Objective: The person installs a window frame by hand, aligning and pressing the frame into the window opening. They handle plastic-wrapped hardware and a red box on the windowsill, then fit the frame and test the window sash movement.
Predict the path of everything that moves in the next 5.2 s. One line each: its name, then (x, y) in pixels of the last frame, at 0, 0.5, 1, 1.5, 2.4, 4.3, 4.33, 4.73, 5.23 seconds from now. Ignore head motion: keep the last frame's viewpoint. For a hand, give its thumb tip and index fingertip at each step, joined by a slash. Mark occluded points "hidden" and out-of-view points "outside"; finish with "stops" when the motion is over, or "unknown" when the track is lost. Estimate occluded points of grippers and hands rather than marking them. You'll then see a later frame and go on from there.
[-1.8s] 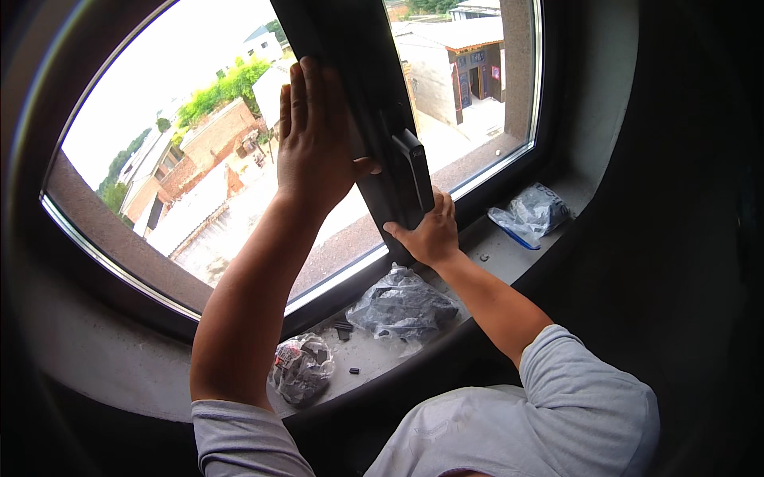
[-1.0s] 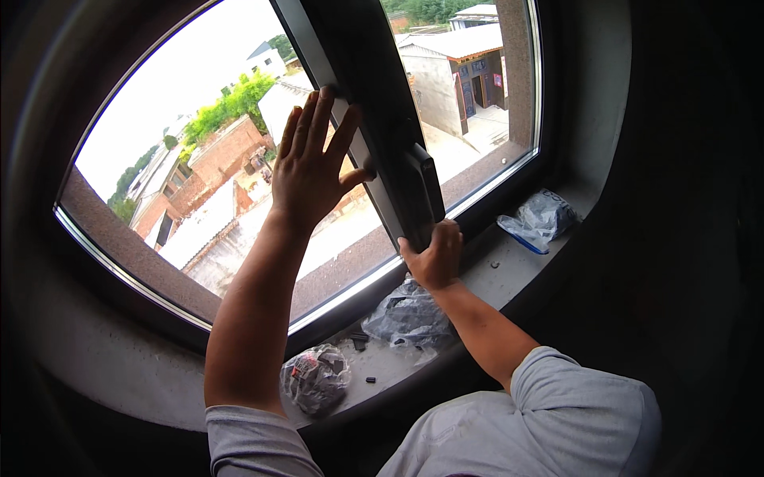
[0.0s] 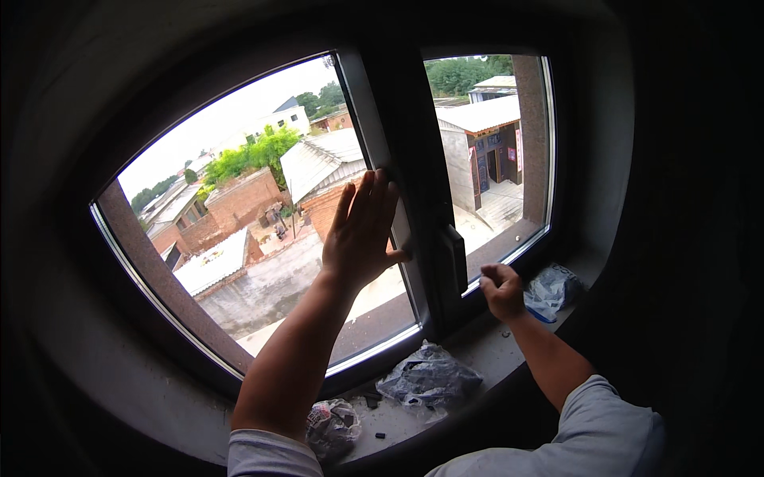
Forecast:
black vertical window frame strip: (388, 191) (365, 175) (387, 206) (389, 195) (383, 246) (376, 206) (381, 208) (388, 246) (388, 246)
left hand: (408, 257)/(390, 186) (414, 251)/(387, 187) (416, 256)/(389, 180) (401, 251)/(385, 189) (417, 251)/(392, 184) (422, 467)/(416, 463) (421, 470)/(414, 466) outside outside
right hand: (477, 279)/(482, 268) (253, 243)/(228, 211) (330, 132)/(305, 93) (358, 122)/(368, 59) (257, 157)/(224, 129) (390, 155)/(397, 97) (394, 167)/(398, 110) (491, 246)/(485, 242) (539, 314)/(536, 307)

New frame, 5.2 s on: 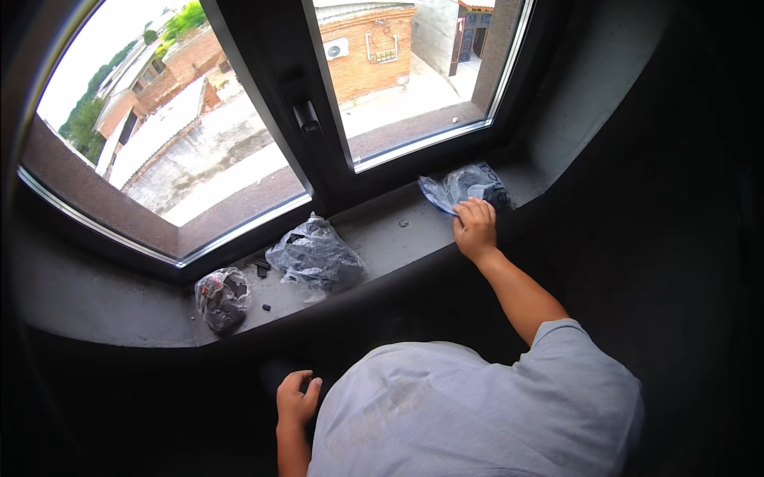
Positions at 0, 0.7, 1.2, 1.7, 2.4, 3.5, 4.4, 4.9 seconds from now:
clear zip bag with blue seal: (467, 188) (442, 260) (368, 348) (354, 364) (348, 369) (334, 358) (349, 342) (369, 348)
clear plastic bag of dark gray parts: (315, 255) (315, 255) (315, 255) (315, 255) (315, 255) (324, 265) (351, 277) (347, 286)
left hand: (317, 381)/(309, 374) (351, 360)/(335, 334) (344, 364)/(334, 364) (340, 372)/(331, 356) (329, 373)/(326, 365) (307, 336)/(329, 342) (339, 305)/(349, 300) (357, 313)/(369, 309)
right hand: (456, 216)/(455, 207) (462, 219)/(456, 224) (386, 333)/(366, 306) (358, 347)/(352, 344) (318, 321)/(313, 311) (326, 230)/(329, 237) (367, 246)/(363, 246) (360, 270)/(359, 272)

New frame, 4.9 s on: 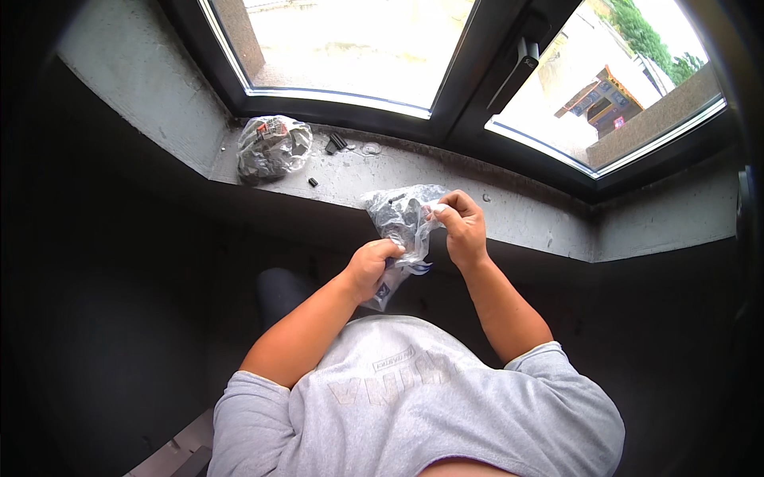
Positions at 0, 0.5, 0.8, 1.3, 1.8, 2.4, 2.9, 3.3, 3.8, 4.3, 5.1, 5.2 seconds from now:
clear zip bag with blue seal: (389, 284) (412, 287) (404, 293) (343, 311) (317, 319) (315, 315) (315, 314) (314, 312) (311, 315) (293, 332) (281, 356) (277, 370)
clear plastic bag of dark gray parts: (406, 215) (407, 213) (408, 219) (297, 280) (273, 304) (272, 298) (272, 300) (272, 299) (269, 302) (248, 329) (254, 345) (247, 356)
plastic bag with red print: (273, 149) (273, 149) (273, 149) (273, 149) (273, 149) (273, 149) (273, 149) (273, 149) (262, 149) (278, 256) (232, 332) (224, 351)
bunch of small black plastic clips: (335, 144) (335, 144) (335, 144) (335, 144) (346, 137) (347, 146) (349, 154) (350, 161) hidden hidden hidden hidden
single small black plastic clip: (313, 182) (313, 182) (313, 182) (313, 182) (313, 182) (313, 182) (317, 179) (352, 167) hidden hidden hidden hidden
left hand: (399, 245)/(412, 249) (410, 218)/(444, 245) (420, 236)/(429, 251) (312, 291)/(324, 292) (285, 306)/(296, 310) (284, 301)/(292, 306) (281, 301)/(292, 303) (281, 299)/(290, 302) (277, 303)/(286, 305) (253, 321)/(273, 320) (240, 364)/(253, 362) (233, 382)/(248, 372)
right hand: (439, 208)/(436, 209) (423, 259)/(423, 249) (421, 277)/(422, 273) (363, 158)/(363, 154) (348, 142)/(351, 130) (330, 152)/(337, 153) (318, 185)/(320, 177) (346, 145)/(346, 148) (270, 137)/(277, 142) (243, 270)/(262, 284) (296, 265)/(300, 279) (275, 298)/(284, 304)

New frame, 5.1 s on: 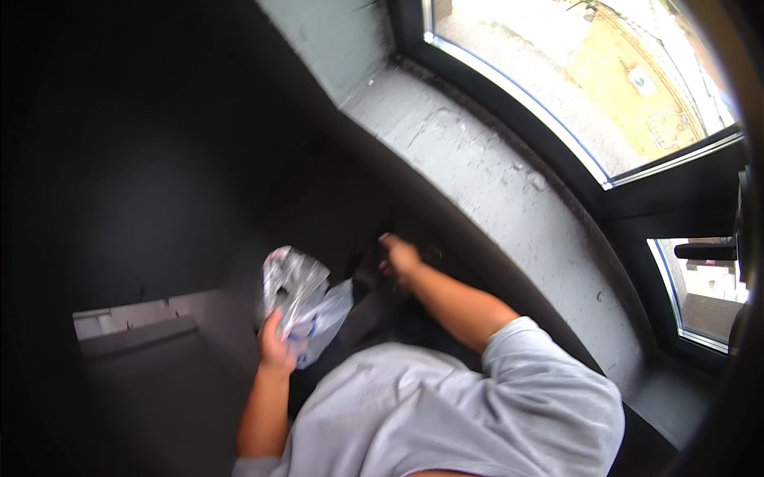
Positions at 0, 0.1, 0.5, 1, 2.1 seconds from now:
clear zip bag with blue seal: (322, 323) (311, 335) (324, 344) (310, 294) (303, 286)
clear plastic bag of dark gray parts: (301, 298) (288, 305) (304, 314) (292, 264) (284, 258)
plastic bag with red print: (284, 274) (266, 289) (285, 305) (270, 257) (263, 256)
dark worn folding stool: hidden (371, 315) (369, 323) (360, 326) (412, 281)
left hand: (276, 312)/(291, 315) (260, 327)/(280, 323) (275, 329)/(287, 323) (262, 283)/(278, 273) (259, 279)/(268, 271)
right hand: (384, 235)/(380, 250) (344, 256)/(349, 264) (349, 291)/(350, 292) (345, 299)/(352, 299) (434, 232)/(442, 231)

